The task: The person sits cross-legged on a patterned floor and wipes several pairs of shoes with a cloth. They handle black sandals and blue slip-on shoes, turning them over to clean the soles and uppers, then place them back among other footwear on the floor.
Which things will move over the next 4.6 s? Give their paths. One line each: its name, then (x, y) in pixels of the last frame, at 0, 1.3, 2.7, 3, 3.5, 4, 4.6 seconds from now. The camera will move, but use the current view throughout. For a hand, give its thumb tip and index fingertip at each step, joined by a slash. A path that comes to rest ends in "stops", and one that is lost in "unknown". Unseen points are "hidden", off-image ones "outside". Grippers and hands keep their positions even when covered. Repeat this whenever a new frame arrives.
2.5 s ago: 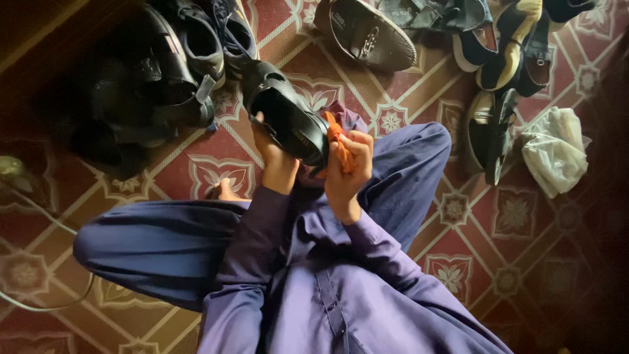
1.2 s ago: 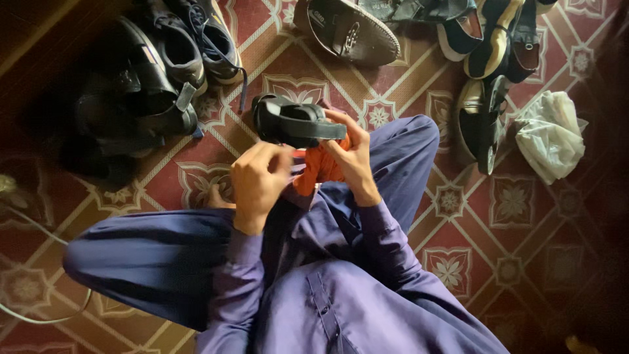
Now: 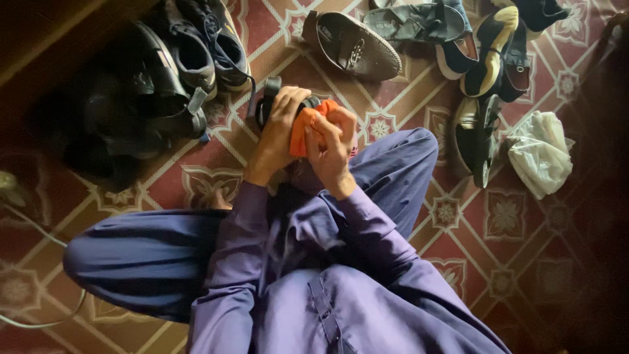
black leather sandal: (280, 106) (281, 121) (286, 89) (289, 110) (288, 88) (291, 111) (287, 111)
orange and purple cloth: (310, 130) (325, 135) (305, 114) (292, 51) (308, 114) (288, 44) (316, 140)
left hand: (312, 129)/(308, 89) (307, 156)/(304, 117) (283, 66)/(281, 78) (287, 73)/(285, 76) (281, 66)/(279, 76) (284, 77)/(281, 78) (279, 73)/(275, 83)
right hand: (309, 124)/(317, 111) (305, 104)/(310, 105) (297, 115)/(305, 106) (295, 49)/(301, 41) (294, 126)/(297, 115) (291, 51)/(290, 39) (302, 171)/(303, 163)

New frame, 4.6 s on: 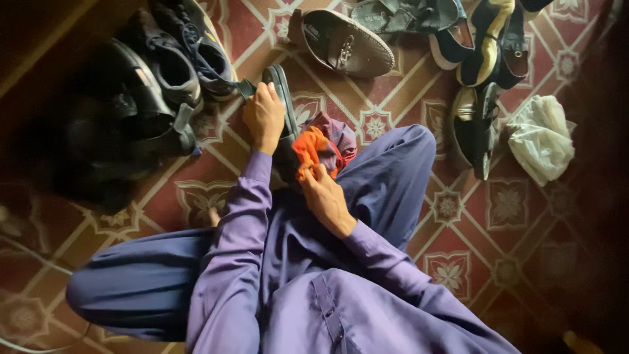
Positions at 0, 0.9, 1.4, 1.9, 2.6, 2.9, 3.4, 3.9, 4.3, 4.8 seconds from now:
black leather sandal: (283, 120) (294, 157) (279, 140) (267, 150) (265, 118) (270, 118) (284, 114) (266, 143) (263, 150) (268, 147)
orange and purple cloth: (314, 150) (344, 115) (327, 137) (318, 111) (303, 147) (292, 150) (291, 137) (314, 118) (291, 105) (320, 131)
left hand: (272, 83)/(269, 93) (279, 151)/(293, 142) (258, 135)/(290, 128) (288, 153)/(298, 159) (231, 134)/(256, 107) (214, 136)/(258, 118) (221, 134)/(277, 126) (248, 137)/(267, 120) (265, 139)/(272, 123) (257, 129)/(270, 122)
right hand: (303, 183)/(303, 174) (357, 124)/(355, 118) (300, 157)/(303, 137) (306, 128)/(304, 123) (311, 140)/(311, 131) (275, 165)/(276, 156) (282, 162)/(282, 144) (312, 131)/(310, 123) (291, 126)/(282, 110) (317, 139)/(313, 133)

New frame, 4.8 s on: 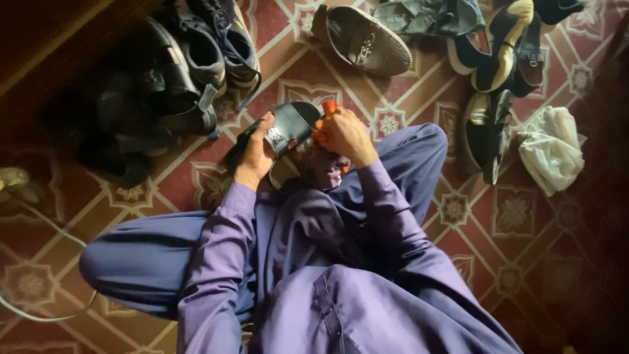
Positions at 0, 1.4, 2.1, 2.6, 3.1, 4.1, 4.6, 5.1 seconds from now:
black leather sandal: (277, 136) (270, 114) (278, 141) (283, 144) (287, 141) (290, 119) (266, 98) (291, 103)
orange and purple cloth: (327, 126) (321, 152) (296, 118) (309, 99) (316, 99) (338, 113) (318, 156) (328, 154)
left hand: (268, 117)/(281, 112) (240, 112)/(259, 105) (320, 154)/(314, 139) (321, 166)/(313, 143) (323, 179)/(310, 155) (314, 162)/(297, 113) (245, 136)/(270, 97) (296, 137)/(293, 102)
right hand: (324, 134)/(321, 128) (277, 163)/(276, 149) (294, 148)/(287, 137) (307, 125)/(298, 116) (330, 115)/(319, 101) (335, 109)/(336, 92) (281, 177)/(274, 164) (294, 167)/(296, 166)

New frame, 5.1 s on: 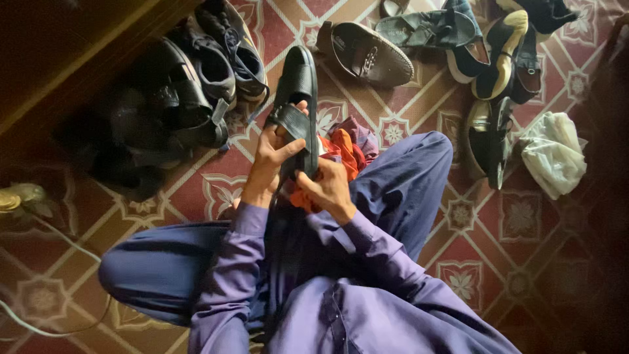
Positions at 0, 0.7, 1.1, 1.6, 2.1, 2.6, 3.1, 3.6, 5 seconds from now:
black leather sandal: (296, 113) (299, 132) (303, 139) (277, 118) (260, 123) (267, 140) (273, 133) (275, 123) (288, 107)
orange and purple cloth: (332, 162) (342, 161) (330, 159) (330, 141) (327, 146) (275, 122) (323, 124) (266, 136) (349, 119)
left hand: (301, 146)/(298, 112) (276, 137)/(270, 117) (320, 164)/(293, 114) (291, 137)/(252, 88) (267, 138)/(229, 90) (289, 153)/(267, 107) (282, 141)/(261, 111) (269, 150)/(276, 120) (235, 126)/(242, 120)
right hand: (300, 175)/(301, 174) (320, 137)/(335, 124) (302, 129)/(319, 119) (292, 132)/(299, 113) (309, 142)/(319, 129) (286, 148)/(284, 122) (324, 137)/(322, 105) (282, 165)/(284, 150) (353, 115)/(348, 108)

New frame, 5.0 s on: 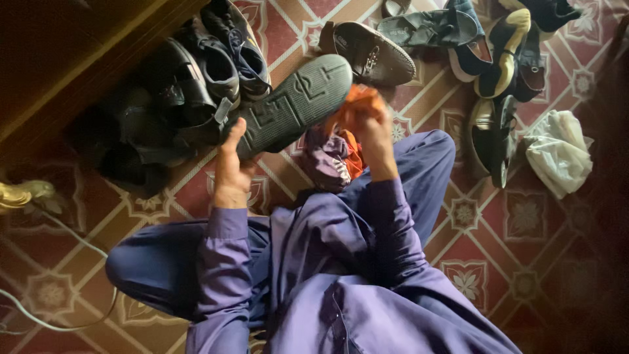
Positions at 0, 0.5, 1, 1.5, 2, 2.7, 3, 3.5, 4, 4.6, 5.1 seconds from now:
black leather sandal: (292, 106) (303, 97) (311, 111) (309, 118) (314, 112) (314, 106) (319, 107) (314, 103) (326, 112) (306, 134) (307, 133)
orange and purple cloth: (352, 118) (342, 108) (302, 147) (339, 109) (322, 133) (317, 145) (352, 114) (316, 155) (346, 142) (338, 155) (348, 129)
left hand: (240, 124)/(246, 118) (260, 128)/(269, 123) (271, 142)/(277, 126) (300, 157)/(292, 141) (302, 162)/(295, 144) (276, 142)/(288, 142) (310, 157)/(300, 136) (274, 140)/(290, 142) (281, 139)/(287, 140) (277, 142)/(303, 141) (292, 139)/(305, 148)
right hand: (356, 114)/(351, 107) (329, 133)/(326, 108) (297, 161)/(302, 142) (347, 96)/(360, 82) (329, 129)/(331, 113) (300, 160)/(304, 142) (372, 74)/(382, 61) (298, 168)/(302, 148) (354, 127)/(359, 104) (346, 132)/(339, 126) (326, 152)/(321, 133)

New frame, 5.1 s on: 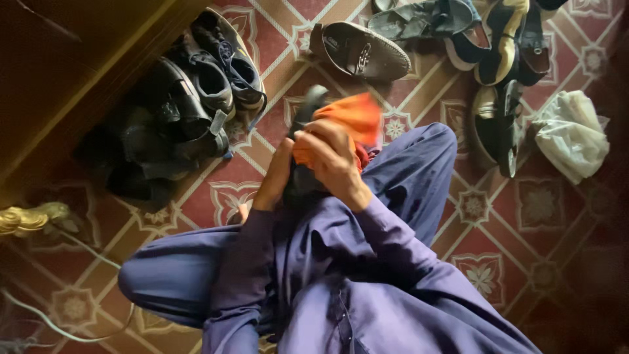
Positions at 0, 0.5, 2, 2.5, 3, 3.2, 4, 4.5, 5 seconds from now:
black leather sandal: (303, 133) (300, 142) (135, 185) (132, 178) (194, 149) (225, 139) (232, 138) (218, 133) (238, 127)
black leather sandal: (184, 110) (184, 110) (184, 110) (191, 115) (291, 100) (297, 104) (274, 96) stops
left hand: (288, 140)/(303, 148) (287, 142)/(306, 141) (86, 206)/(129, 160) (106, 205)/(134, 178) (168, 169)/(202, 152) (197, 153)/(228, 143) (211, 151)/(235, 140) (211, 146)/(214, 130) (244, 155)/(239, 132)
right hand: (317, 152)/(309, 133) (313, 148)/(308, 135) (216, 145)/(226, 137) (228, 135)/(226, 138) (318, 153)/(315, 153) (321, 150)/(320, 149) (286, 171)/(281, 145) (320, 158)/(321, 144) (255, 165)/(259, 153)

